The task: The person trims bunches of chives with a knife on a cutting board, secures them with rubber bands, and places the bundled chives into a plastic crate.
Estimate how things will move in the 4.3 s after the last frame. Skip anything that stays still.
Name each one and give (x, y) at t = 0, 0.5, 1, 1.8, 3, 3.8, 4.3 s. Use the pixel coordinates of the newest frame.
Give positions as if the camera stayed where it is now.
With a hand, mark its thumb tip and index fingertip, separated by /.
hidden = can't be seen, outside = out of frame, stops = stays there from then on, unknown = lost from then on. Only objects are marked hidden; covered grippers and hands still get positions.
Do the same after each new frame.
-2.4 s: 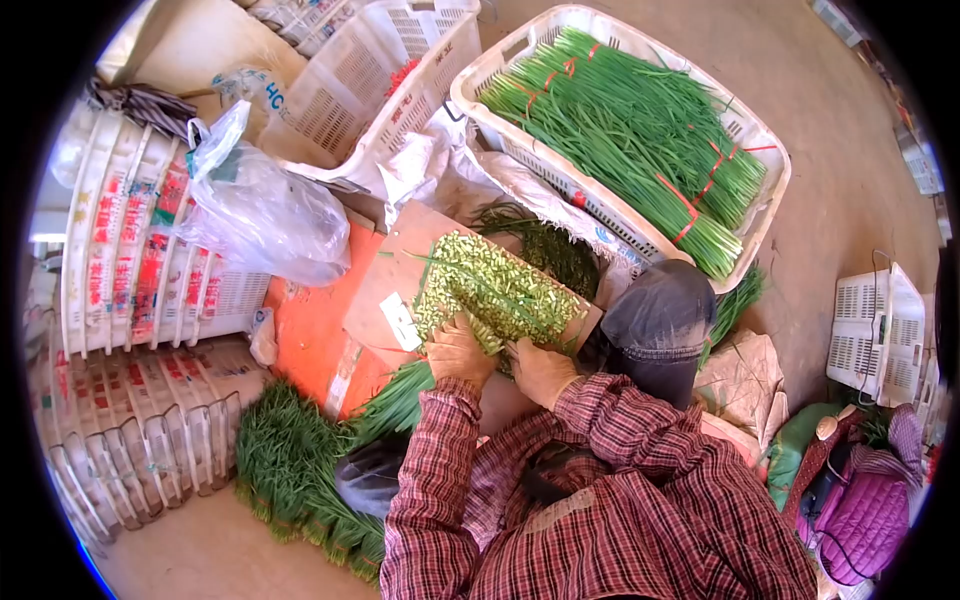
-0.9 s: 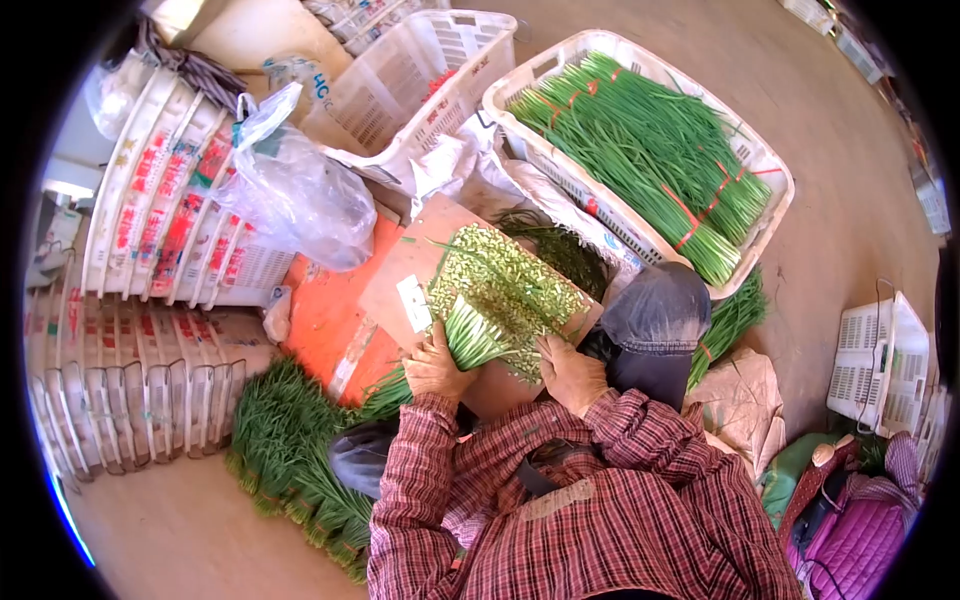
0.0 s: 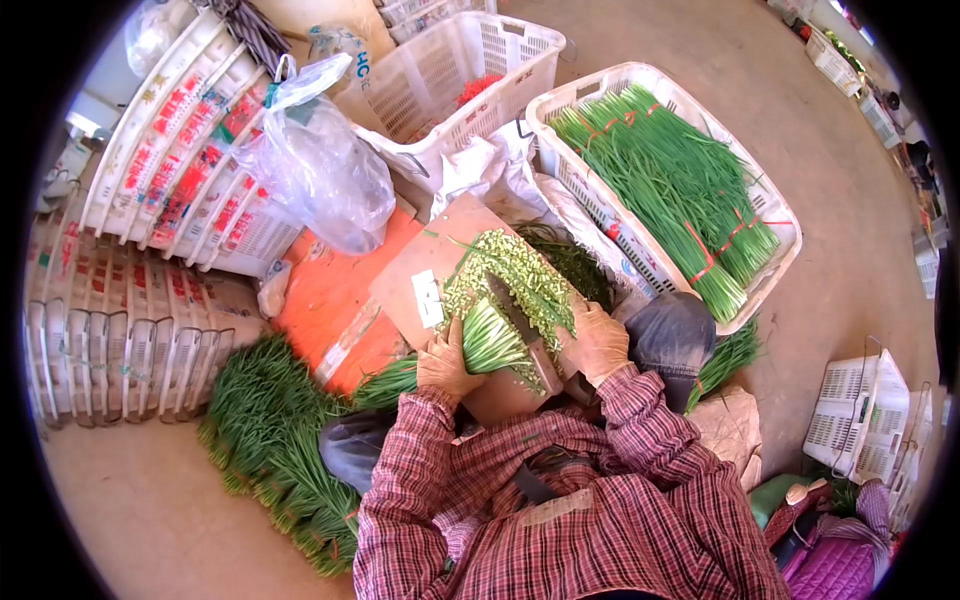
banded bunch of chives: (427, 367) (428, 310) (478, 299) (479, 307) (499, 292) (528, 282) (528, 286)
left hand: (486, 375)/(453, 316) (486, 384)/(520, 357) (503, 375)/(513, 348) (483, 329)/(475, 305) (490, 333)/(477, 300) (521, 332)/(509, 308) (522, 339)/(506, 311)
right hand: (562, 323)/(574, 309) (526, 375)/(497, 350) (527, 404)/(537, 332) (510, 383)/(524, 311) (539, 355)/(537, 307) (633, 278)/(654, 226) (639, 281)/(610, 256)

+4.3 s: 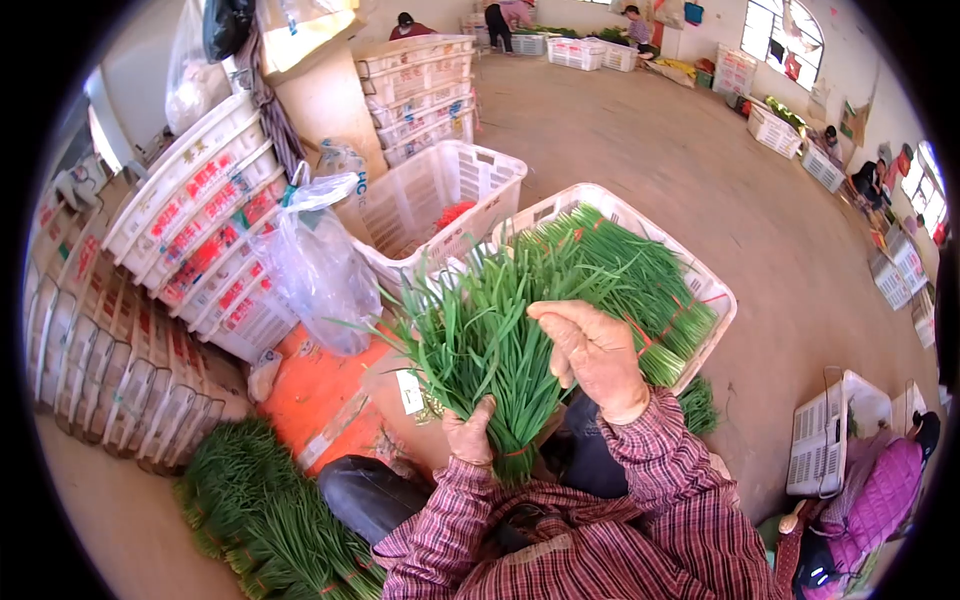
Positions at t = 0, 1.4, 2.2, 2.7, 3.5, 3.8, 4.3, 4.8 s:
banded bunch of chives: (492, 360) (541, 246) (617, 309) (604, 305) stops
left hand: (489, 400)/(476, 380) (538, 234)/(543, 226) (658, 347)/(653, 334) (651, 347)/(653, 332) (612, 362)/(615, 339) (589, 374)/(591, 355) (564, 400)/(567, 385) (542, 418)/(540, 405)
right hand: (550, 322)/(534, 313) (609, 308)/(626, 245) (660, 338)/(667, 309) (653, 345)/(659, 318) (645, 310)/(653, 304) (646, 315)/(652, 312) (651, 325)/(654, 328) (599, 317)/(603, 311)

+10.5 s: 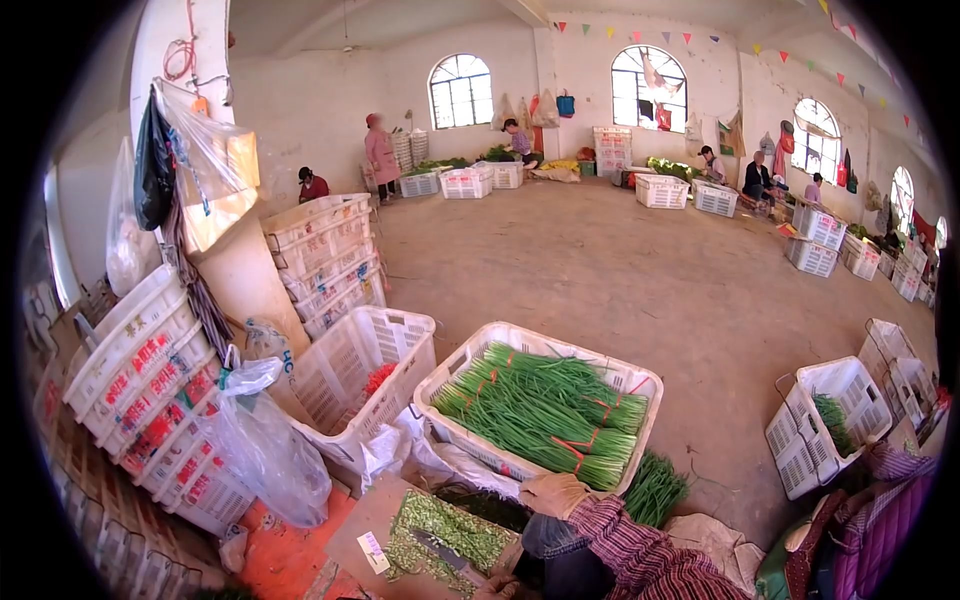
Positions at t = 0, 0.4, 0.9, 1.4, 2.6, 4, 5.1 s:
left hand: (515, 584)/(514, 575) (514, 583)/(514, 575) (514, 583)/(513, 574) (452, 486)/(452, 480) (466, 522)/(468, 519) (508, 575)/(510, 570) (508, 581)/(510, 574)

